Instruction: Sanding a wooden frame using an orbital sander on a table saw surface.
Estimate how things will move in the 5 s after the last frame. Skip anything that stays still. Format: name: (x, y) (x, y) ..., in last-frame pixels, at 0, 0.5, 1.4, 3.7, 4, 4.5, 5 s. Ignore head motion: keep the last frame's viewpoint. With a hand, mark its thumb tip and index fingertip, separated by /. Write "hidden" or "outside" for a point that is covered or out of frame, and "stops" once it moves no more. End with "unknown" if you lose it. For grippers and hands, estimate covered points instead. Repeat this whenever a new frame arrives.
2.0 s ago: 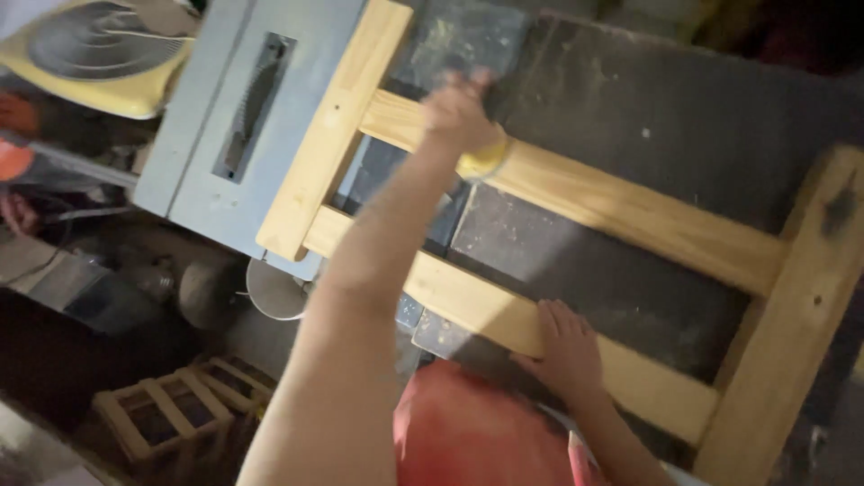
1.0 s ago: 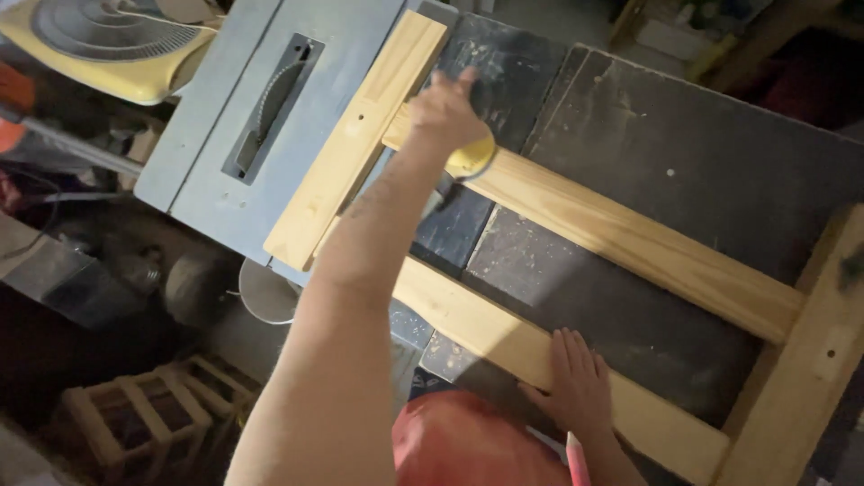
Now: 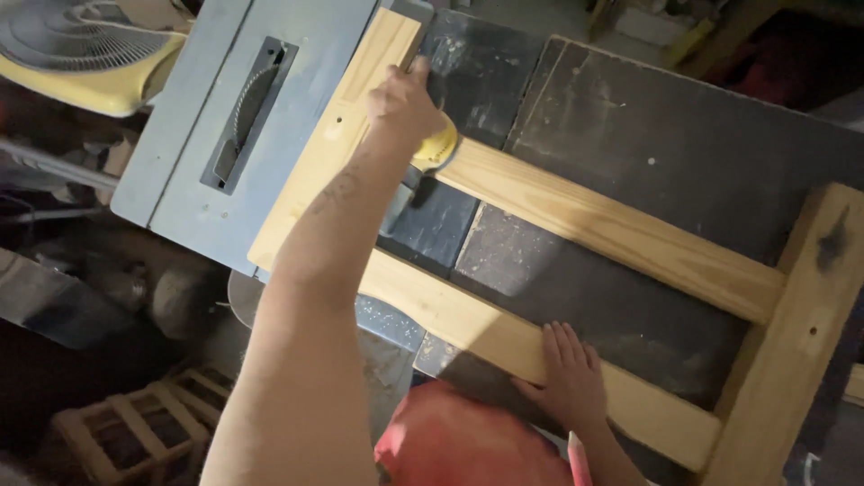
yellow and black orbital sander: (428, 139) (434, 149) (432, 146) (413, 126) (390, 136) (452, 152) (577, 195)
left hand: (434, 114)/(424, 66) (439, 125)/(433, 80) (478, 114)/(469, 75) (444, 89)/(432, 56) (441, 116)/(420, 60) (515, 124)/(500, 71) (654, 199)/(676, 139)
right hand: (516, 379)/(549, 328) (513, 380)/(547, 327) (529, 379)/(558, 327) (504, 378)/(553, 327) (555, 372)/(582, 321) (530, 370)/(562, 319) (529, 370)/(560, 324)

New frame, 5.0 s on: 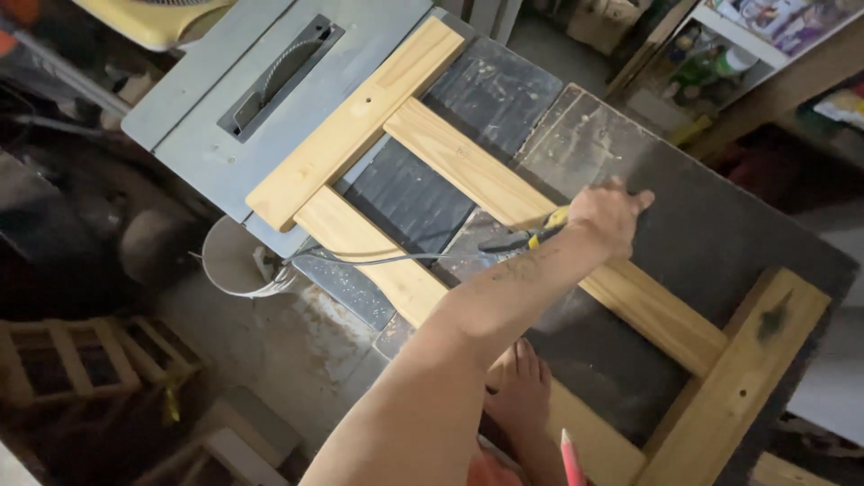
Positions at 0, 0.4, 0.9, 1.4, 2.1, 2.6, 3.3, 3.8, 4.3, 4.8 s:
yellow and black orbital sander: (558, 223) (535, 204) (455, 139) (542, 208) (503, 200) (420, 137) (561, 239) (459, 169) (439, 139) (567, 231)
left hand: (623, 241)/(653, 193) (541, 188)/(574, 142) (463, 122)/(468, 69) (556, 191)/(569, 142) (527, 185)/(538, 134) (422, 117)/(429, 80) (564, 249)/(588, 214) (456, 163)/(480, 132) (445, 116)/(453, 71) (574, 215)/(620, 175)

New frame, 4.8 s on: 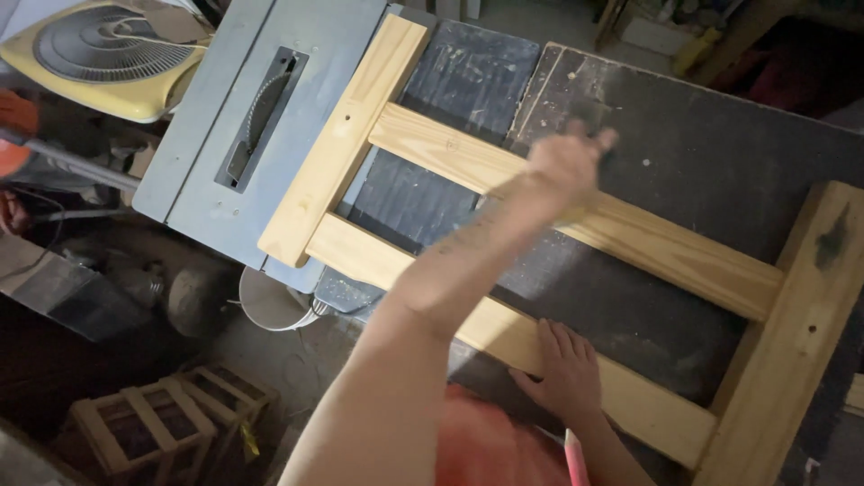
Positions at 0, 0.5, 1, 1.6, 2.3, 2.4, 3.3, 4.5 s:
yellow and black orbital sander: (572, 200) (503, 166) (446, 136) (629, 203) (785, 277) (788, 278) (770, 275) (662, 263)
left hand: (576, 183)/(615, 129) (506, 154)/(528, 89) (456, 113)/(449, 64) (650, 192)/(659, 139) (819, 271)/(840, 211) (817, 269)/(836, 214) (800, 279)/(813, 211) (682, 267)/(674, 197)
right hand: (514, 368)/(545, 321) (512, 369)/(544, 322) (559, 358)/(565, 326) (729, 365)/(826, 358) (742, 369)/(839, 361) (737, 366)/(834, 360) (744, 371)/(822, 361) (745, 365)/(822, 361)

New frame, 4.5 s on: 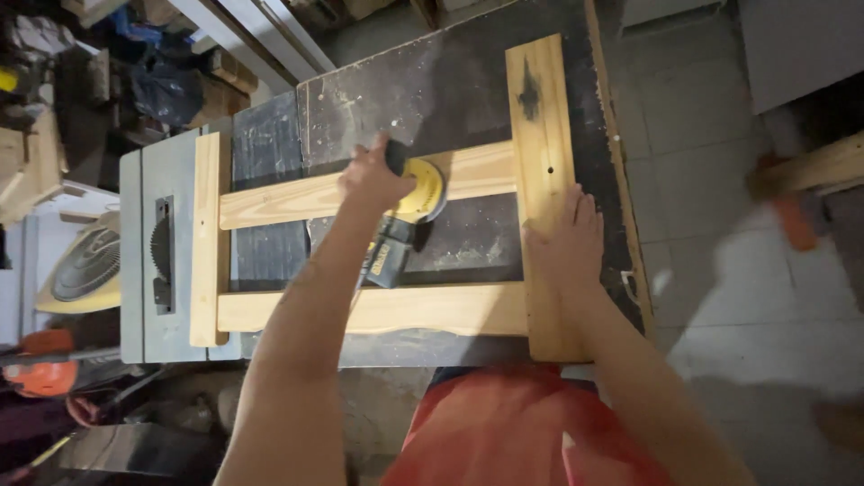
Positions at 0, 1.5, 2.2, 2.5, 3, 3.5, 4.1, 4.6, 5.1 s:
yellow and black orbital sander: (410, 190) (474, 169) (331, 187) (281, 194) (349, 179) (451, 157) (464, 162) (449, 158) (409, 174)
left hand: (418, 185)/(385, 140) (473, 143)/(468, 98) (325, 161)/(302, 140) (273, 181)/(247, 153) (345, 160)/(323, 129) (454, 131)/(440, 86) (468, 139)/(463, 94) (456, 135)/(446, 92) (417, 165)/(401, 116)

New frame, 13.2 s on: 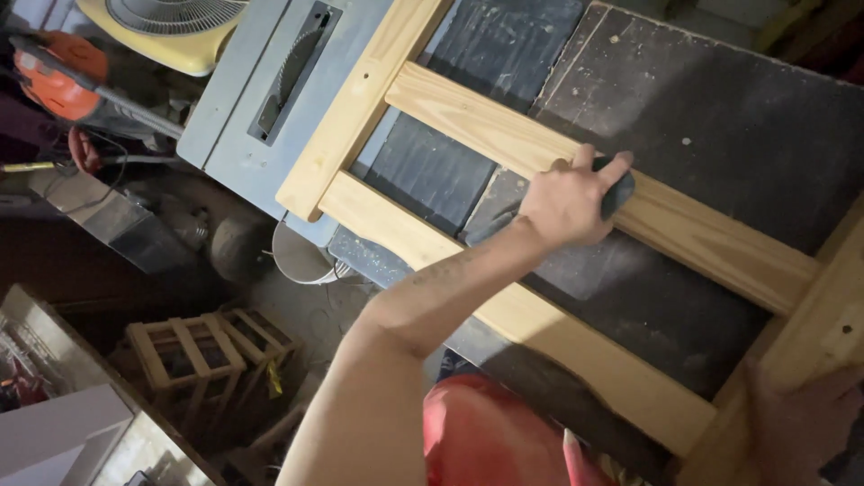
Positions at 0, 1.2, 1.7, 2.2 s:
yellow and black orbital sander: (603, 193) (511, 111) (689, 210) (754, 248)
left hand: (605, 211)/(623, 157) (534, 85)/(519, 26) (727, 187)/(750, 126) (797, 223)/(834, 166)

